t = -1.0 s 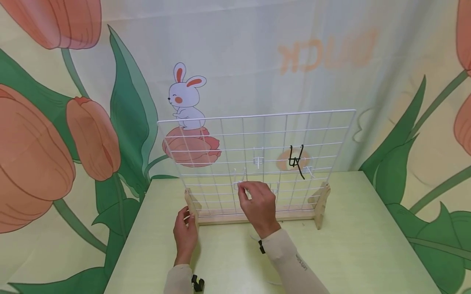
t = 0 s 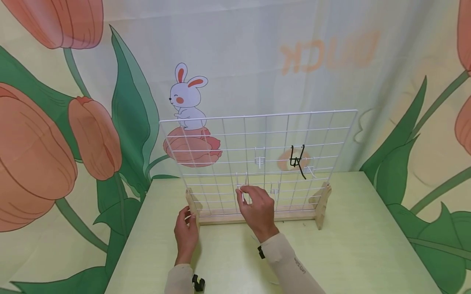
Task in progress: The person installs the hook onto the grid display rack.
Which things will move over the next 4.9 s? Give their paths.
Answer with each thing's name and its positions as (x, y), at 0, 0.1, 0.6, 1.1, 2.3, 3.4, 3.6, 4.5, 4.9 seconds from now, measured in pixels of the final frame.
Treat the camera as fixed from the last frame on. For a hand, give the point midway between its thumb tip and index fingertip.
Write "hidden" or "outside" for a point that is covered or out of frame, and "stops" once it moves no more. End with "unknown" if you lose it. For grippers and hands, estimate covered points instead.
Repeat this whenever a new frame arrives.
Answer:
white metal hook: (283, 284) (283, 284) (283, 284) (283, 284) (283, 284) (298, 284) (300, 280) (305, 265) (306, 264)
right hand: (238, 187) (239, 187) (242, 193) (254, 201) (286, 249) (294, 271) (297, 265) (301, 253) (308, 258)

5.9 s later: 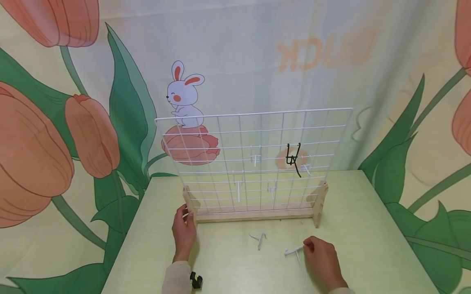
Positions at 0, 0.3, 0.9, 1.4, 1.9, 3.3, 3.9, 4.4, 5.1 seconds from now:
white metal hook: (296, 252) (294, 251) (294, 252) (291, 254) (284, 258) (284, 258) (285, 249) (281, 241) (270, 228)
right hand: (299, 238) (295, 235) (293, 249) (291, 251) (285, 255) (285, 252) (283, 244) (279, 235) (272, 223)

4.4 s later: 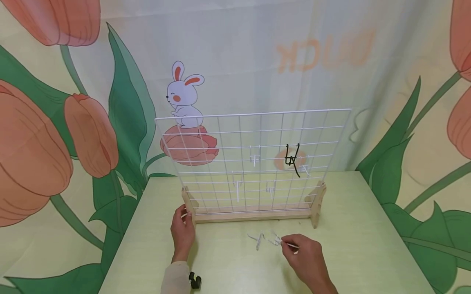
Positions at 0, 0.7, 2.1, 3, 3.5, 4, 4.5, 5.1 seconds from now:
white metal hook: (280, 241) (269, 228) (244, 193) (222, 165) (214, 157) (213, 158) (214, 160) (215, 164)
right hand: (278, 235) (270, 223) (246, 194) (224, 167) (216, 159) (214, 162) (215, 162) (214, 166)

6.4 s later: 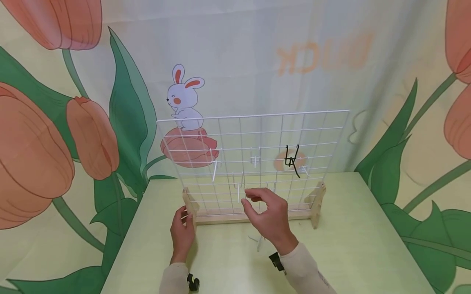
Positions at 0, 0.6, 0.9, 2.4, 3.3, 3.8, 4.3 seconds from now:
right hand: (243, 194) (261, 208) (263, 212) (258, 235) (263, 227) (259, 224) unknown

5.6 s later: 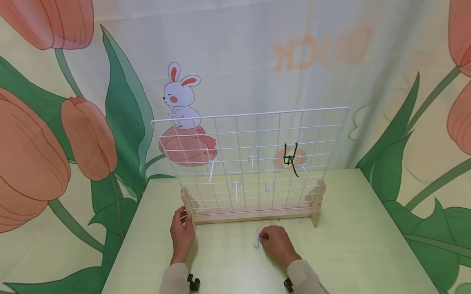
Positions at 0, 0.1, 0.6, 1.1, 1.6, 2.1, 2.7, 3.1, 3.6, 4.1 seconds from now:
white metal hook: (258, 238) (257, 238) (257, 237) (258, 232) (255, 228) (251, 221) (242, 217) (235, 214) (232, 213) (221, 210)
right hand: (258, 232) (258, 232) (258, 230) (258, 226) (256, 221) (252, 216) (244, 211) (237, 208) (235, 207) (223, 205)

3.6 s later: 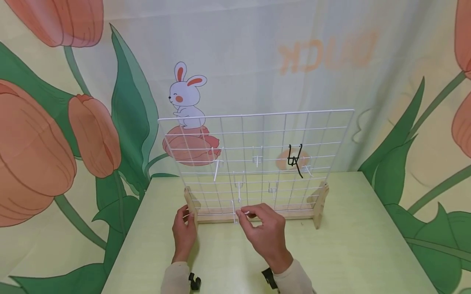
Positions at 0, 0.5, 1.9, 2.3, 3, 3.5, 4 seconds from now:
white metal hook: (236, 212) (225, 210) (208, 194) stops
right hand: (239, 207) (227, 205) (207, 190) (207, 185) (206, 189) (207, 191) (209, 194)

